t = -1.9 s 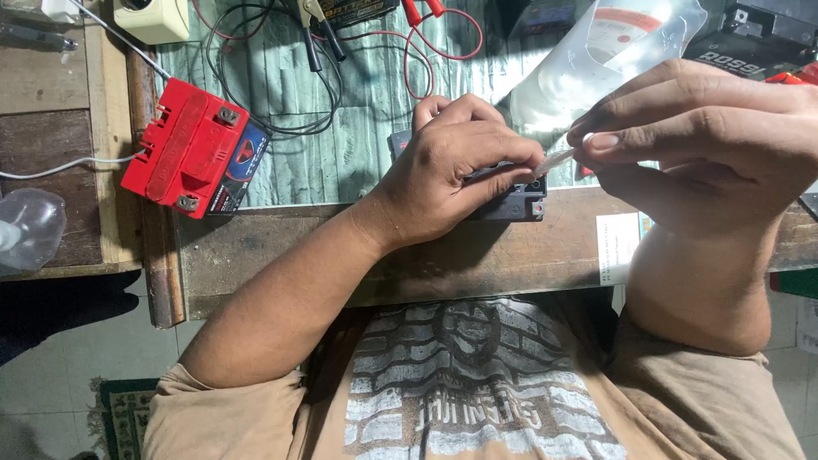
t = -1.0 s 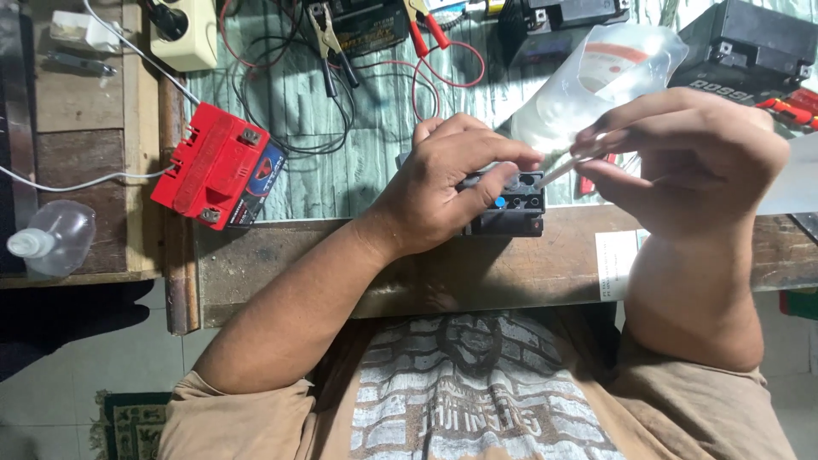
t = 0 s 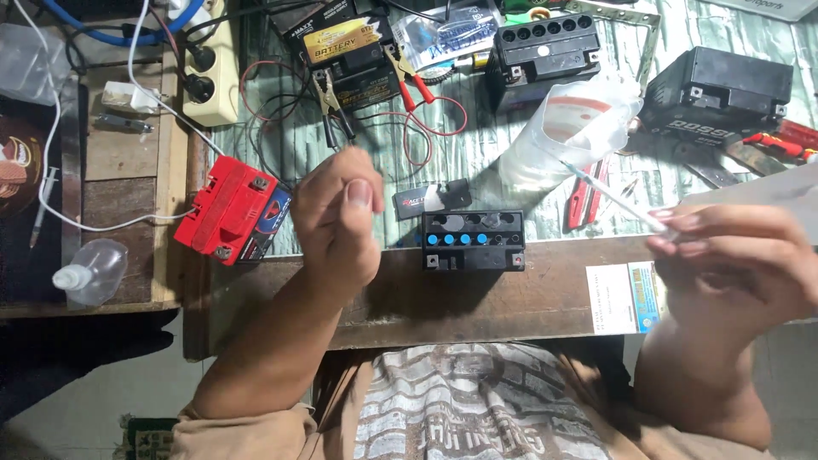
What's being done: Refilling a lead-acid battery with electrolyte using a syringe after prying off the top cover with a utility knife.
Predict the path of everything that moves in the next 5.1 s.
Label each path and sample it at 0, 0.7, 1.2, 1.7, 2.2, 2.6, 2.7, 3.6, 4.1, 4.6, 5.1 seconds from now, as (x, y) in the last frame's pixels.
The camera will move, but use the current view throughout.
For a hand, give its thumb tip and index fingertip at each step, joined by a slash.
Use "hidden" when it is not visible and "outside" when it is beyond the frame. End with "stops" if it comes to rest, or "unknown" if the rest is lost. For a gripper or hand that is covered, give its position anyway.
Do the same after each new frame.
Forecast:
thin plastic syringe: (621, 202) (546, 239) stops
red utility knife: (584, 195) (584, 195) (584, 195) (617, 172) (689, 165) (662, 209) (657, 209) (507, 269) (588, 247) (588, 259) (595, 263)
left hand: (360, 183)/(376, 210) (436, 212)/(424, 235) (437, 218)/(433, 211) (420, 199)/(429, 201) (414, 194)/(424, 199) (419, 201)/(430, 202) (420, 200)/(431, 203) (483, 284)/(490, 252) (469, 285)/(471, 198) (474, 281)/(470, 203) (473, 277)/(470, 199)
right hand: (656, 228)/(684, 252) (575, 261)/(588, 250) (565, 202)/(593, 195) (605, 186)/(623, 120) (672, 199)/(698, 159) (682, 205)/(621, 244) (676, 206)/(618, 243) (514, 288)/(482, 249) (580, 283)/(577, 219) (614, 284)/(580, 236) (620, 288)/(604, 245)

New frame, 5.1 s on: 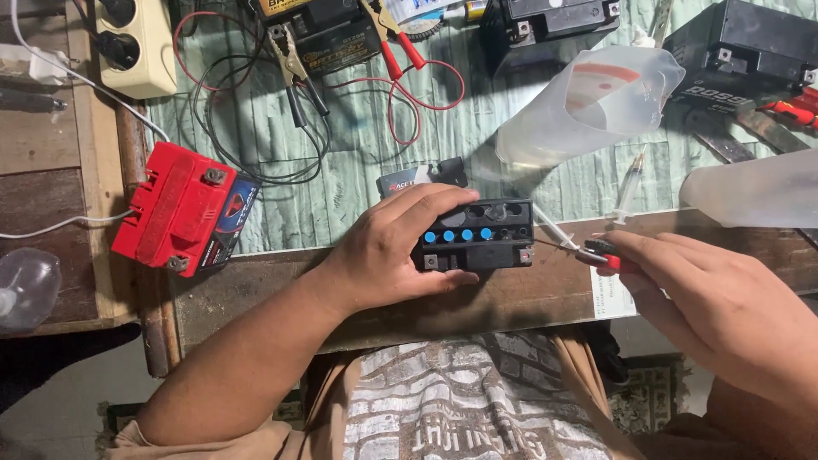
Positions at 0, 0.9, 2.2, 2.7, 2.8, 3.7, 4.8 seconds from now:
red utility knife: (605, 258) (599, 239) (597, 248) (595, 253) (595, 254) (594, 253) (590, 248)
left hand: (476, 284)/(472, 196) (478, 282)/(470, 193) (479, 279)/(479, 202) (479, 281)/(474, 196) (479, 281)/(474, 196) (478, 279)/(476, 200) (488, 282)/(484, 229)
right hand: (631, 285)/(614, 237) (649, 252)/(586, 239) (657, 262)/(582, 243) (613, 281)/(566, 246) (616, 276)/(564, 246) (653, 275)/(576, 247) (613, 270)/(591, 243)

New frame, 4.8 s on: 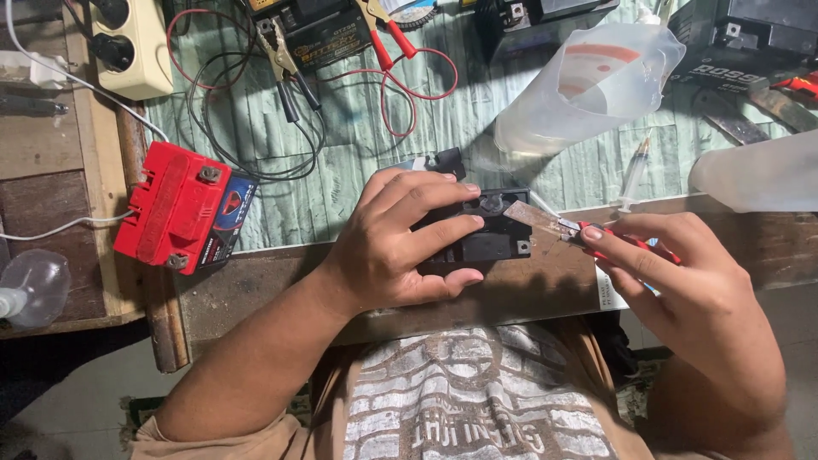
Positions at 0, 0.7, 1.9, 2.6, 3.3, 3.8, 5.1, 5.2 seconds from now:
red utility knife: (591, 238) (592, 239) (595, 230) (594, 232) (588, 231) (569, 237) (566, 253) (567, 250)
left hand: (482, 275)/(478, 220) (496, 328)/(470, 232) (460, 233)/(464, 234) (422, 218)/(418, 195) (396, 203)/(397, 185) (423, 218)/(434, 205) (453, 232)/(457, 222) (454, 234)/(455, 224)
right hand: (615, 260)/(591, 233) (612, 258)/(589, 231) (615, 250)/(588, 226) (615, 251)/(599, 233) (615, 252)/(589, 231) (632, 254)/(545, 230) (607, 287)/(549, 252) (602, 281)/(551, 248)

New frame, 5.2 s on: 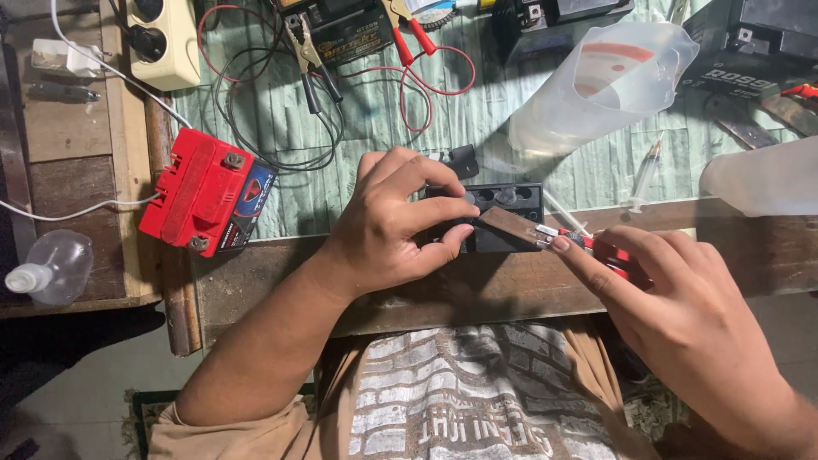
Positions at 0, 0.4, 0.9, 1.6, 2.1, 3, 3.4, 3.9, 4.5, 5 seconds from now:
red utility knife: (578, 244) (581, 238) (567, 235) (573, 228) (561, 231) (562, 241) (557, 236) (549, 234) (555, 234) (555, 230)
small blue cell cap: hidden (470, 216) (466, 217) (417, 204) hidden hidden hidden hidden hidden hidden
left hand: (467, 225)/(469, 214) (448, 229)/(459, 217) (442, 232)/(456, 220) (421, 208)/(408, 205) (386, 228)/(381, 226) (443, 221)/(447, 210) (425, 216)/(435, 215) (422, 216)/(432, 215) (430, 222)/(431, 223) (429, 220)/(429, 223)
right hand: (612, 276)/(562, 241) (641, 260)/(565, 242) (629, 258)/(548, 236) (609, 254)/(553, 228) (599, 254)/(538, 227) (618, 274)/(545, 237) (615, 258)/(537, 235) (614, 259)/(529, 236) (615, 252)/(535, 237) (627, 254)/(534, 230)

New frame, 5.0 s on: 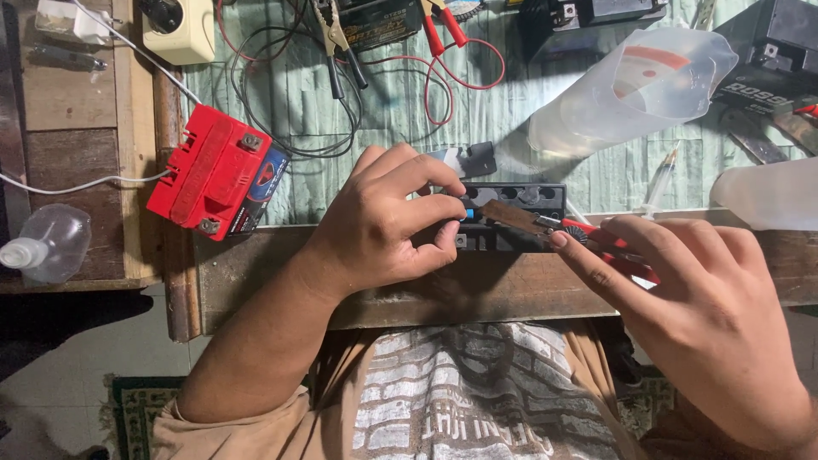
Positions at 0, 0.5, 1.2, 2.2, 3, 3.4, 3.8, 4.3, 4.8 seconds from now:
red utility knife: (578, 234) (569, 234) (591, 220) (561, 241) (553, 249) (559, 242) (565, 238) (570, 233) (565, 238)
small blue cell cap: (469, 213) (467, 213) (424, 201) hidden hidden hidden hidden hidden hidden
left hand: (452, 217)/(452, 219) (451, 214)/(458, 216) (420, 206)/(415, 197) (452, 209)/(437, 204) (453, 211)/(440, 201) (455, 209)/(442, 201) (457, 219)/(454, 207) stops
right hand: (648, 261)/(559, 233) (605, 264)/(547, 233) (619, 248)/(585, 226) (595, 280)/(538, 240) (582, 266)/(523, 245) (617, 278)/(539, 241) (597, 277)/(548, 236) (607, 264)/(552, 236) (622, 263)/(544, 238)

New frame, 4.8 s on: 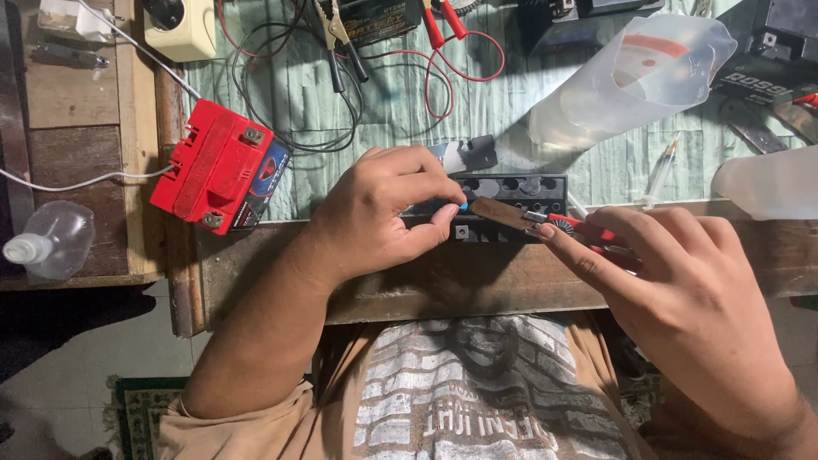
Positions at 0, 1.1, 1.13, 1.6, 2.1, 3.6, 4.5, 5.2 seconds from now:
thin plastic syringe: (578, 207) (578, 207) (578, 207) (578, 207) (578, 207) (578, 207) (657, 226) hidden
red utility knife: (566, 226) (595, 208) (609, 203) (631, 194) (616, 191) (653, 182) stops
small blue cell cap: (464, 206) (438, 177) (433, 173) hidden hidden hidden hidden hidden
left hand: (455, 207)/(459, 199) (440, 185)/(439, 169) (433, 184)/(431, 170) (400, 216)/(413, 202) (399, 217)/(412, 203) (405, 215)/(414, 196) (440, 154)/(437, 155) (527, 118)/(630, 65)
right hand: (623, 251)/(545, 227) (598, 230)/(583, 202) (614, 226)/(599, 198) (637, 225)/(620, 188) (613, 218)/(622, 200) (600, 207)/(625, 198) (670, 244)/(704, 226) (595, 199)/(570, 194)

